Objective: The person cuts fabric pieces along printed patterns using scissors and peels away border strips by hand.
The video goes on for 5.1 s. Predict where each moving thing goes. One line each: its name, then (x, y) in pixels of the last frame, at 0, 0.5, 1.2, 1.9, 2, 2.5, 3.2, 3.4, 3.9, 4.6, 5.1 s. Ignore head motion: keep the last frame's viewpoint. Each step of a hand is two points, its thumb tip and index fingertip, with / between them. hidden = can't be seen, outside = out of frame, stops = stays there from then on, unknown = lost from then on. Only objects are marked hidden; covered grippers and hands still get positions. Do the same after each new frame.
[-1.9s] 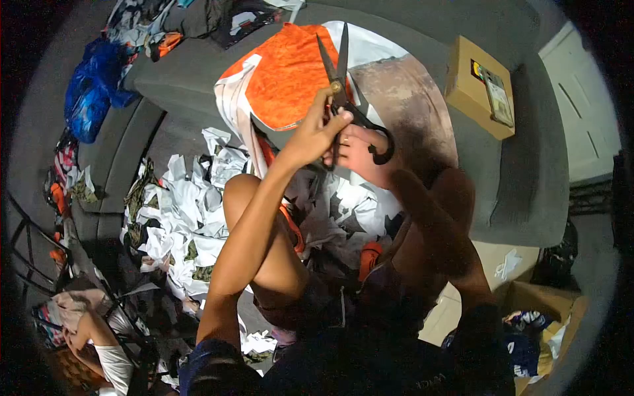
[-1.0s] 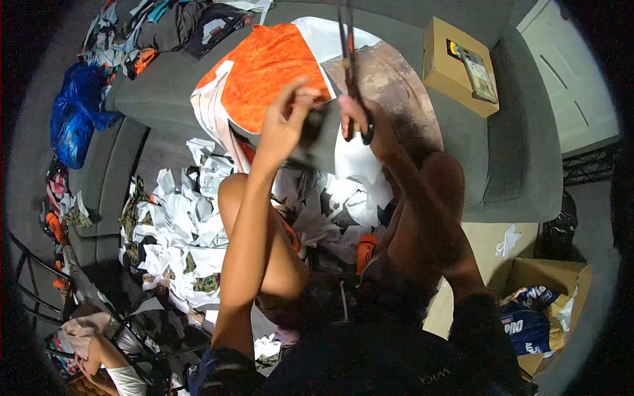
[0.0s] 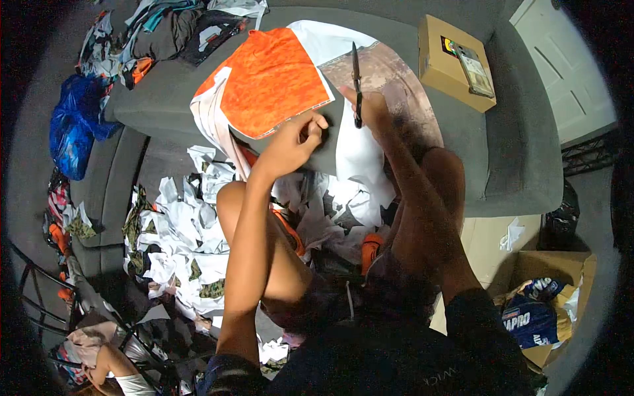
large black scissors: (357, 87) (347, 144) (366, 131) (350, 138) (346, 141) (346, 147) (344, 134) (340, 129) stops
left hand: (315, 134)/(323, 132) (320, 137)/(319, 107) (336, 113)/(333, 93) (281, 102)/(265, 80) (282, 106)/(263, 81) (303, 100)/(285, 66) (319, 103)/(320, 80) (319, 104)/(319, 77) (319, 105)/(319, 80) stops
right hand: (344, 91)/(353, 108) (342, 165)/(350, 188) (364, 155)/(358, 177) (348, 168)/(357, 188) (346, 170)/(356, 190) (344, 173)/(362, 192) (344, 161)/(356, 179) (337, 154)/(348, 171) (332, 155)/(353, 172) (329, 154)/(353, 174) (334, 151)/(354, 176)

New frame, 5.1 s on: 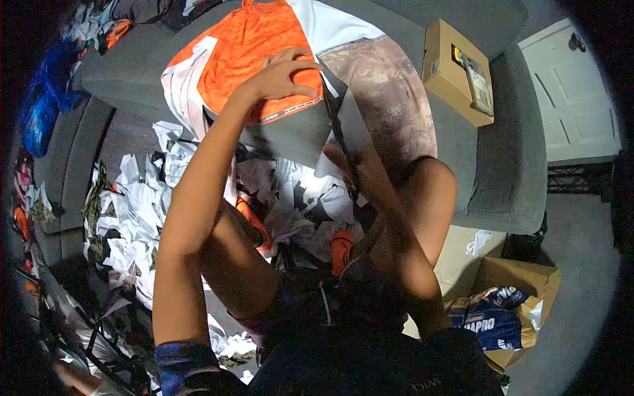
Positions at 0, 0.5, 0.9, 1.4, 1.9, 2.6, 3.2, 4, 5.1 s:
large black scissors: (337, 127) (336, 127) (336, 125) (333, 119) (330, 117) (334, 122) (337, 125) (325, 108) (328, 107)
left hand: (314, 95)/(318, 69) (314, 96)/(319, 70) (314, 95)/(319, 68) (309, 85)/(314, 58) (311, 87)/(316, 57) (309, 87)/(316, 60) (309, 77)/(312, 49) stops
right hand: (328, 151)/(346, 180) (326, 153)/(347, 182) (327, 155)/(343, 174) (326, 148)/(334, 166) (322, 140)/(336, 166) (323, 142)/(341, 166) (338, 147)/(345, 179) (322, 114)/(337, 156) (314, 112)/(324, 108)

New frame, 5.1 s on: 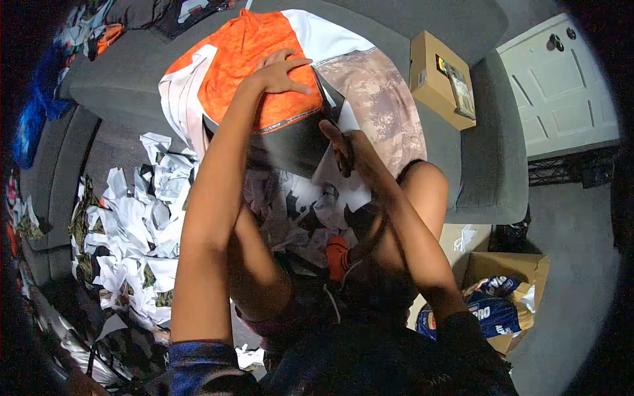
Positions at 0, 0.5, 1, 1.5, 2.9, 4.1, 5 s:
large black scissors: (331, 117) (331, 116) (334, 152) (376, 74) (357, 65) (357, 65) (360, 72)
orange, white and tan printed fabric sheet: (307, 59) (306, 60) (294, 68) stops
tan and white fabric piece: hidden hidden hidden (169, 305) (123, 339) (136, 315) hidden
left hand: (308, 91)/(307, 61) (308, 91)/(308, 61) (140, 128)/(130, 106) (155, 299)/(152, 299) (104, 348)/(104, 342) (179, 338)/(176, 333) unknown
right hand: (319, 121)/(325, 118) (322, 130)/(332, 153) (354, 187)/(349, 167) (377, 78)/(386, 92) (358, 80)/(376, 87) (360, 85)/(378, 91) (358, 88)/(375, 95)

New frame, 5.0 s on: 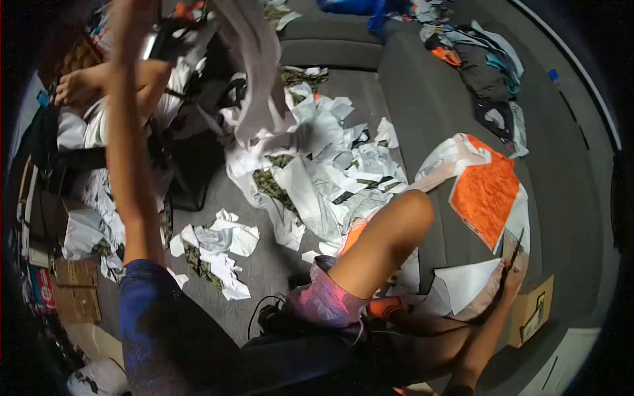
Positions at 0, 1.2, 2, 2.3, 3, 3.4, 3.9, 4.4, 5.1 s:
large black scissors: (514, 255) (510, 261) (514, 261) (518, 270) (516, 277) (500, 283) (476, 290) (465, 300) (467, 288)
orange, white and tan printed fabric sheet: (497, 211) (497, 211) (497, 211) (497, 211) (492, 225) (486, 214) (490, 223) (495, 232) (489, 233)
tan and white fabric piece: (253, 59) (93, 9) hidden hidden hidden hidden hidden hidden hidden
left hand: (180, 28)/(191, 6) outside outside (483, 249)/(496, 242) (496, 232)/(507, 222) (475, 224)/(491, 201) unknown
right hand: (505, 261)/(505, 274) (503, 264)/(505, 271) (506, 268)/(506, 277) (501, 275)/(499, 283) (511, 278)/(495, 283) (498, 283)/(483, 292) (459, 304)/(448, 312) (444, 312)/(437, 315) (444, 305)/(438, 309)

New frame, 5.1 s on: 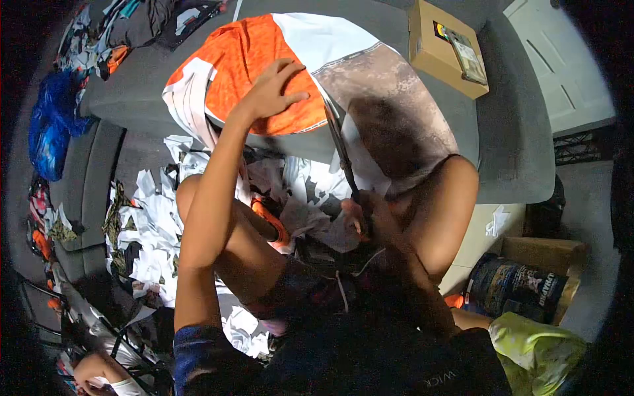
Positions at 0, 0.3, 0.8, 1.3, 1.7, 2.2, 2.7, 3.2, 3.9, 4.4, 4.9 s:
large black scissors: (344, 158) (348, 153) (339, 129) (337, 127) (337, 129) (338, 130) (337, 131) (334, 128) stops
right hand: (346, 207)/(350, 212) (350, 189)/(361, 203) (340, 157)/(357, 178) (333, 150)/(353, 171) (332, 154)/(351, 174) (332, 157)/(346, 174) (334, 157)/(347, 177) (333, 151)/(346, 171) (327, 146)/(340, 150) (330, 143)/(342, 160) (331, 145)/(343, 168)

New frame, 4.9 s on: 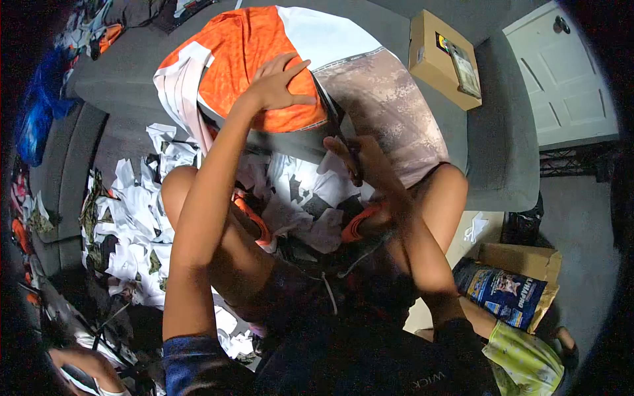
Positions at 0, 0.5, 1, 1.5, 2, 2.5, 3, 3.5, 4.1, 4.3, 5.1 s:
large black scissors: (336, 124) (337, 118) (338, 114) (338, 115) (338, 116) (357, 125) (362, 131) (352, 110) (353, 106) (356, 108) (349, 104)
right hand: (331, 144)/(341, 169) (335, 140)/(345, 165) (334, 134)/(347, 152) (334, 132)/(352, 154) (334, 135)/(352, 157) (383, 150)/(380, 168) (376, 160)/(374, 157) (373, 137)/(376, 144) (377, 132)/(380, 135) (378, 135)/(382, 141) (368, 132)/(379, 148)

